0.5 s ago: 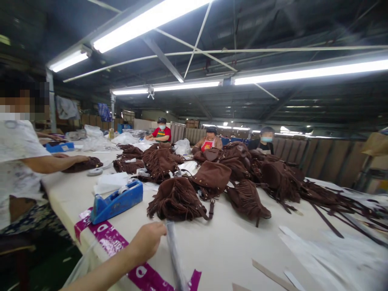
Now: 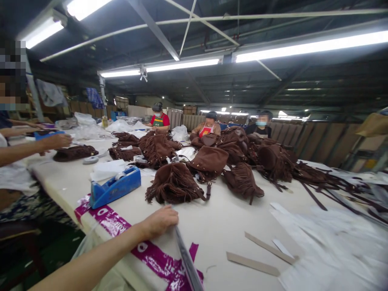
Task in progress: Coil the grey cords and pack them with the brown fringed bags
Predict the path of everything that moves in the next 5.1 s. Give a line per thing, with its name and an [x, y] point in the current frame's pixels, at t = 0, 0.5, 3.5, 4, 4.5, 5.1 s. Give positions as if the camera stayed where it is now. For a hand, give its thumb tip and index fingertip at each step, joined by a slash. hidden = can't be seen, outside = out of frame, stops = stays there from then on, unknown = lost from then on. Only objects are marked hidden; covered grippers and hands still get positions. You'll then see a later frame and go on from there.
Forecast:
grey plastic-sleeved strap: [187, 259] [192, 243] [166, 221] [162, 218] [159, 216] [162, 216]
left hand: [171, 222]/[175, 228] [185, 224]/[184, 228] outside unknown

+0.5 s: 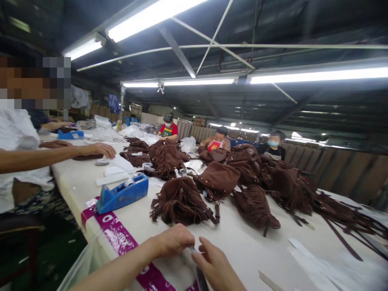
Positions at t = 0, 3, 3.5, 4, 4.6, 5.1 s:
grey plastic-sleeved strap: [199, 273] [174, 240] [169, 236] [165, 232] [168, 234] [175, 236]
left hand: [191, 248]/[190, 251] outside unknown
right hand: [197, 259]/[194, 250] outside unknown

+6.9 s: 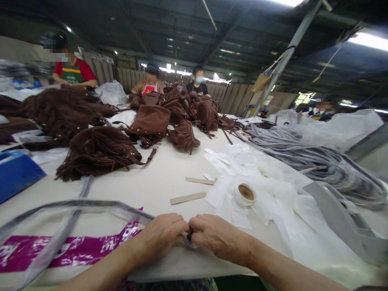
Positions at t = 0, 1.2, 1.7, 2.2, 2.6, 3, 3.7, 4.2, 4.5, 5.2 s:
grey plastic-sleeved strap: [103, 205] [100, 211] [104, 210] [107, 212] [106, 209] [109, 213] [108, 213] [113, 212] [113, 215] [112, 220]
left hand: [180, 236]/[180, 241] [191, 237]/[193, 237] [189, 232]/[192, 232] [185, 229]/[190, 229] [183, 226]/[185, 230] [183, 235]/[194, 230] [183, 228]/[193, 217] [182, 221]/[186, 228] [188, 223]/[193, 229] [191, 222]/[193, 226]
right hand: [195, 241]/[197, 245] [201, 225]/[197, 229] [200, 218]/[194, 218] [195, 214]/[191, 212] [190, 214]/[189, 213] [194, 215]/[190, 216] [187, 212]/[185, 215] [188, 211]/[185, 209] [194, 213]/[192, 212] [190, 210]/[189, 209]

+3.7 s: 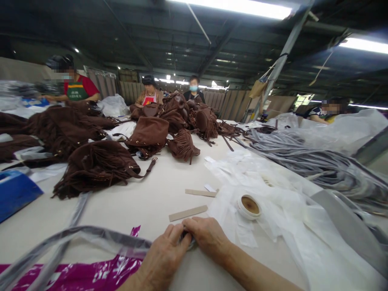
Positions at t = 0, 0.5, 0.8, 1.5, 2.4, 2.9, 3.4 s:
grey plastic-sleeved strap: [103, 235] [108, 234] [108, 238] [106, 244] [111, 231] [114, 243] [114, 244]
left hand: [183, 249]/[194, 236] [182, 241]/[186, 250] [188, 244]/[194, 251] [192, 242]/[193, 247] [179, 242]/[184, 247] [176, 245]/[185, 249] [174, 243]/[183, 242]
right hand: [187, 230]/[186, 233] [188, 228]/[185, 226] [195, 231]/[193, 230] [190, 228]/[190, 226] [189, 233]/[188, 235] [188, 228]/[189, 230] [187, 227]/[188, 227]

